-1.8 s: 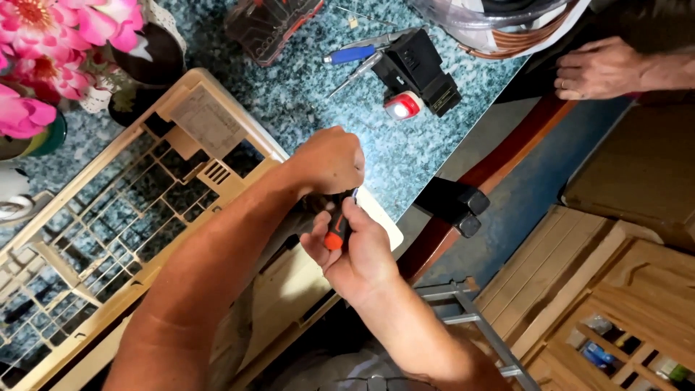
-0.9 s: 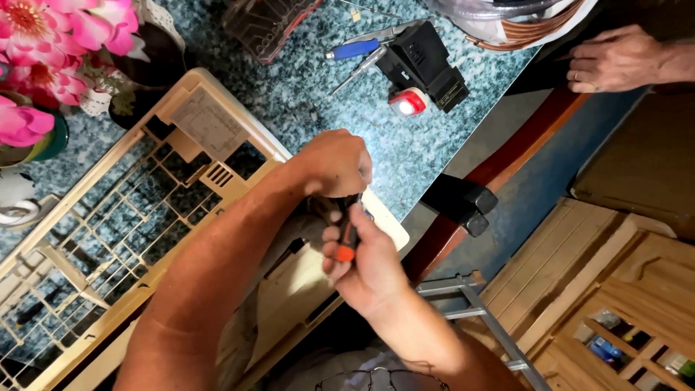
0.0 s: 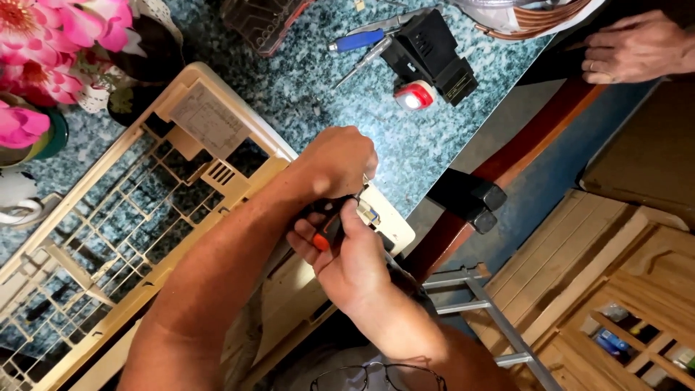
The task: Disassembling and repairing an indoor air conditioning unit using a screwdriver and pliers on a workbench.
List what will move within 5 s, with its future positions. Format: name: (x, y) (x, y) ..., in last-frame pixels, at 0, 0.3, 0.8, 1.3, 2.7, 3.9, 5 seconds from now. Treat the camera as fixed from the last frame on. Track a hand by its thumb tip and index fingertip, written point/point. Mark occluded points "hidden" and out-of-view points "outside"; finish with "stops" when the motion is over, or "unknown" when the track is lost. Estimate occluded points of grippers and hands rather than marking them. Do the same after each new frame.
left hand: (355, 175)/(361, 181) (352, 172)/(360, 183) (353, 172)/(362, 180) (356, 173)/(365, 176) (361, 173)/(367, 175) (360, 173)/(351, 181) (361, 161)/(353, 155)

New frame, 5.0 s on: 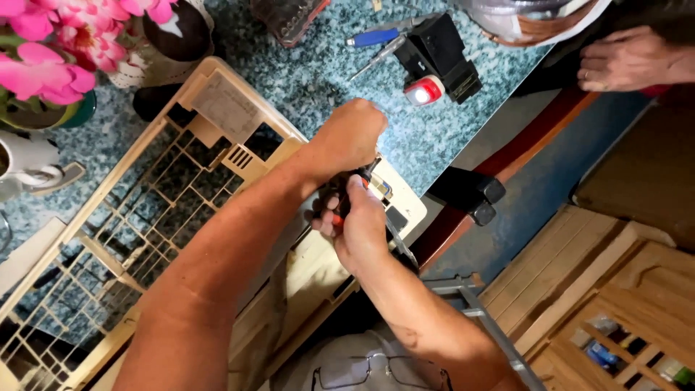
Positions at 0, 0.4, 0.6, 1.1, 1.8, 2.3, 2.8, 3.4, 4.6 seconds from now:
black and orange screwdriver: (350, 197) (388, 211) (395, 211) (406, 186) (398, 193) (416, 214) (403, 325) (418, 325) (374, 337)
cream air conditioner body: (233, 317) (233, 323) (213, 334) outside (206, 357) outside outside outside outside
left hand: (369, 145)/(363, 138) (358, 148)/(354, 115) (328, 211)/(314, 188) outside outside/(226, 381) outside outside (309, 375)/(305, 373) outside
right hand: (354, 179)/(340, 190) (390, 190)/(372, 205) (407, 198)/(395, 209) (403, 196)/(407, 175) (393, 203)/(401, 180) (420, 226)/(422, 202) (406, 333)/(387, 319) (415, 339)/(413, 332) (376, 352)/(373, 348)

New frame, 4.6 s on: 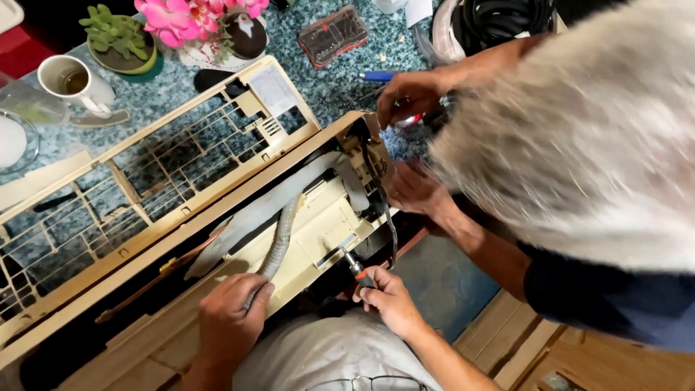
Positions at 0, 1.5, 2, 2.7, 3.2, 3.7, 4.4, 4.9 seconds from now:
black and orange screwdriver: (363, 278) (351, 323) (374, 321) (373, 316) (369, 316) (361, 316) stops
cream air conditioner body: (206, 277) (193, 313) (213, 305) stops
left hand: (270, 285)/(266, 281) outside outside outside outside outside outside outside
right hand: (363, 292)/(361, 287) (354, 337)/(352, 332) (377, 334)/(374, 331) (376, 328)/(371, 325) (372, 330)/(366, 326) (363, 329)/(359, 326) stops

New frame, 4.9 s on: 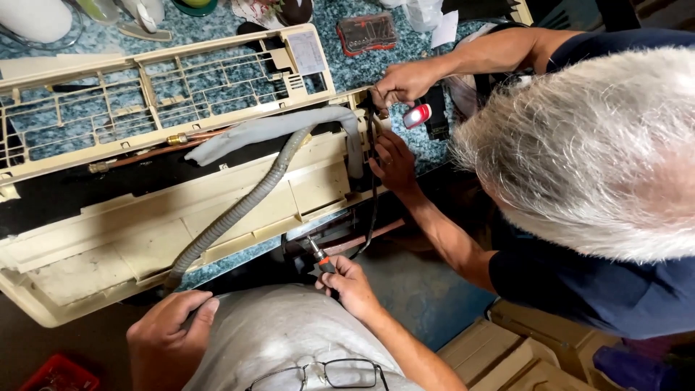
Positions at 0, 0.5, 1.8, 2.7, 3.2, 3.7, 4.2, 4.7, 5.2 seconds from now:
left hand: (212, 299)/(208, 297) (211, 298)/(208, 295) (206, 291)/(206, 291) (190, 277)/(188, 275) stops

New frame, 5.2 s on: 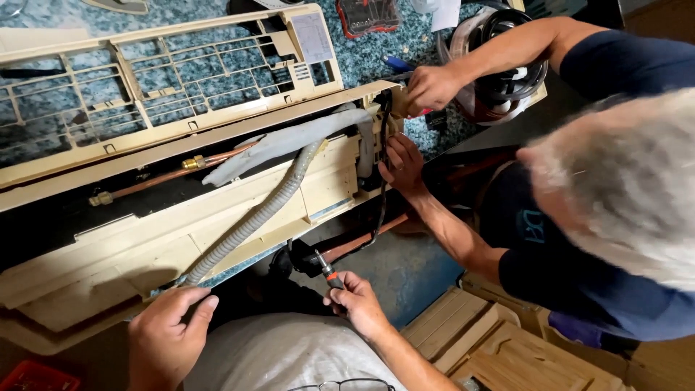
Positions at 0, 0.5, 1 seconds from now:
left hand: (211, 298)/(206, 293) (216, 301)/(211, 295) (227, 314)/(220, 306)

